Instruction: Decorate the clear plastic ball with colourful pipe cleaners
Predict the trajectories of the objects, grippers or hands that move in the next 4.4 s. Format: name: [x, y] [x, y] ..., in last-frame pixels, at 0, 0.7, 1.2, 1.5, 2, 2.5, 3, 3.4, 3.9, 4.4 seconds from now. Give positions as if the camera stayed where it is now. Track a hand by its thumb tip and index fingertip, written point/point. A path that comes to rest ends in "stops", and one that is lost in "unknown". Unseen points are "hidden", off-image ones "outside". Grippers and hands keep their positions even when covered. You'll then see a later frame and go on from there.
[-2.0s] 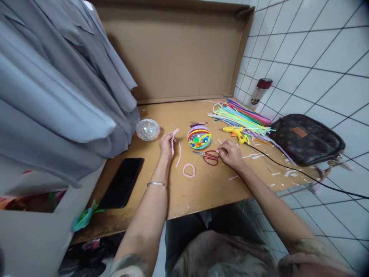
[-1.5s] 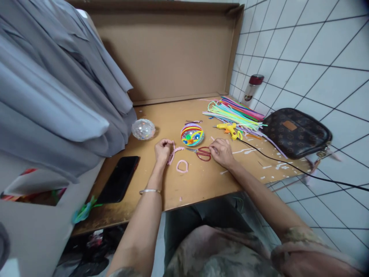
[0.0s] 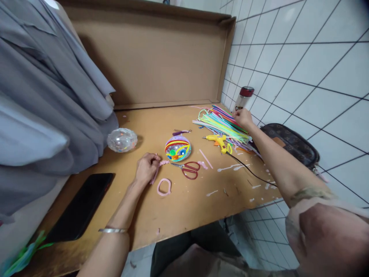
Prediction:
green pipe cleaner: hidden hidden [227, 117] [228, 114] [230, 76] [174, 113] [178, 122] [182, 120] [184, 118] [155, 133]
plastic ball decorated with colourful pipe cleaners: [178, 148] [178, 148] [178, 148] [178, 148] [178, 148] [178, 148] [182, 142] [183, 140] stops
twisted pink pipe cleaner: [163, 163] [162, 162] [163, 162] [162, 162] [162, 163] [159, 162] hidden hidden hidden [149, 175]
left hand: [156, 162]/[159, 162] [156, 160]/[160, 160] [156, 160]/[159, 161] [155, 160]/[159, 160] [155, 160]/[159, 160] [161, 154]/[155, 145] [181, 146]/[174, 135] [181, 144]/[172, 133] [181, 144]/[172, 133] [179, 146]/[179, 144]
right hand: [234, 117]/[232, 119] [232, 123]/[231, 125] [237, 118]/[235, 121] [239, 115]/[237, 117] [239, 96]/[240, 97] [191, 134]/[192, 139] [196, 138]/[195, 140] [197, 138]/[196, 140] [198, 137]/[198, 139] [185, 148]/[183, 148]

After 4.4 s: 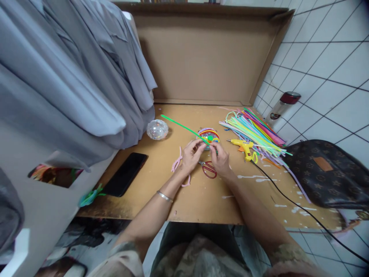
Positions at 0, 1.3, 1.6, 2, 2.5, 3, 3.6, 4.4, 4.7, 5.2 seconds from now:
green pipe cleaner: [186, 129] [187, 148] [189, 147] [193, 148] [193, 150] [194, 158] [203, 157] [202, 156] stops
left hand: [205, 145]/[205, 142] [194, 145]/[197, 145] [194, 146]/[197, 145] [194, 144]/[196, 143] [196, 146]/[198, 144] [197, 147]/[199, 147] [195, 144]/[196, 146] stops
right hand: [210, 147]/[207, 147] [225, 141]/[220, 141] [212, 148]/[211, 147] [213, 148]/[211, 149] [211, 149]/[209, 150] [211, 150]/[212, 151] [207, 151]/[210, 150] [206, 149]/[210, 149] [205, 147]/[209, 149] [197, 151]/[200, 152]

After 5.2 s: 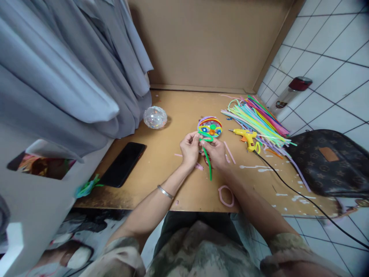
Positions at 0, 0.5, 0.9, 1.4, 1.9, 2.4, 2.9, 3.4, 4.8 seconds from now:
green pipe cleaner: [204, 145] [209, 141] [210, 141] [211, 140] [212, 140] [213, 139] [214, 141] [212, 139] [209, 137]
left hand: [200, 133]/[200, 136] [204, 133]/[203, 138] [208, 136]/[205, 141] [206, 135]/[202, 141] [208, 135]/[203, 142] [210, 139]/[206, 139] [211, 139]/[206, 142] [209, 141]/[203, 144] [205, 137]/[202, 141]
right hand: [200, 141]/[203, 142] [204, 138]/[208, 141] [204, 139]/[209, 142] [204, 139]/[208, 142] [206, 138]/[210, 142] [207, 137]/[211, 143] [207, 139]/[210, 143] [204, 142]/[206, 143] [205, 141]/[205, 142]

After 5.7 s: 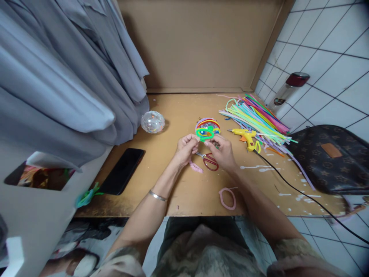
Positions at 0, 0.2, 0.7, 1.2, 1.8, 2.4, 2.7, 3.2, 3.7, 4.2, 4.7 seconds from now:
green pipe cleaner: [205, 136] [204, 138] [206, 135] [201, 140] [204, 137] [205, 134] [204, 134] [205, 137] [206, 139] [210, 142] [213, 147]
left hand: [202, 138]/[196, 143] [201, 138]/[197, 143] [201, 140]/[198, 144] [201, 141]/[198, 144] [199, 137]/[196, 142] [200, 140]/[198, 144] [198, 138]/[197, 142] [199, 140]/[198, 144] [201, 141]/[201, 145] [206, 141]/[202, 146] [211, 148]/[208, 150]
right hand: [205, 143]/[204, 145] [203, 144]/[204, 148] [207, 140]/[204, 139] [203, 145]/[197, 143] [206, 143]/[200, 145] [203, 147]/[206, 154] [202, 145]/[200, 154] [203, 154]/[200, 158] [200, 149]/[201, 157] [215, 133]/[215, 143] [209, 140]/[211, 145]

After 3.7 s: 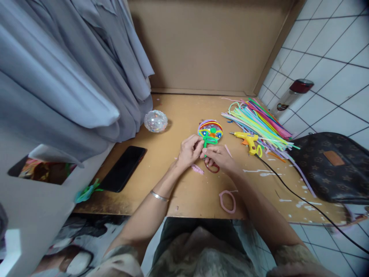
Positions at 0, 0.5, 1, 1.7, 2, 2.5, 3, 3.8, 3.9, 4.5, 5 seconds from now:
green pipe cleaner: [209, 141] [213, 144] [216, 149] [228, 159] [234, 169] [217, 147] [217, 143] [217, 144] [216, 144] [215, 144] [218, 145]
left hand: [204, 142]/[203, 146] [209, 143]/[205, 148] [214, 149]/[210, 152] [226, 164]/[218, 166] [232, 175]/[222, 179] [219, 154]/[214, 156] [219, 153]/[215, 158] [217, 154]/[220, 157] [218, 153]/[220, 155] [216, 152]/[215, 159] [208, 149]/[212, 154]
right hand: [202, 150]/[203, 158] [218, 135]/[218, 145] [212, 142]/[214, 147] [223, 130]/[223, 137] [228, 127]/[227, 133] [216, 141]/[216, 147] [214, 142]/[218, 146] [214, 139]/[217, 145] [214, 139]/[216, 145] [211, 143]/[212, 145] [213, 140]/[215, 141]

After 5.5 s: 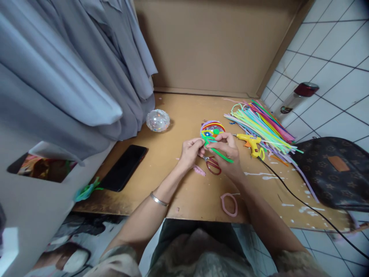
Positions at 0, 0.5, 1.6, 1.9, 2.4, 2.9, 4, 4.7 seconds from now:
green pipe cleaner: [212, 145] [211, 143] [212, 140] [213, 140] [217, 146] [218, 152] [221, 150] [218, 145]
left hand: [204, 143]/[204, 149] [202, 139]/[203, 144] [205, 136]/[203, 142] [207, 136]/[204, 144] [213, 142]/[210, 149] [217, 148]/[213, 155] [219, 151]/[215, 155] [216, 147]/[213, 151]
right hand: [211, 149]/[206, 149] [210, 151]/[202, 150] [209, 146]/[209, 146] [209, 146]/[211, 148] [217, 139]/[214, 146] [213, 144]/[213, 147] [216, 141]/[217, 144] [215, 142]/[217, 145]

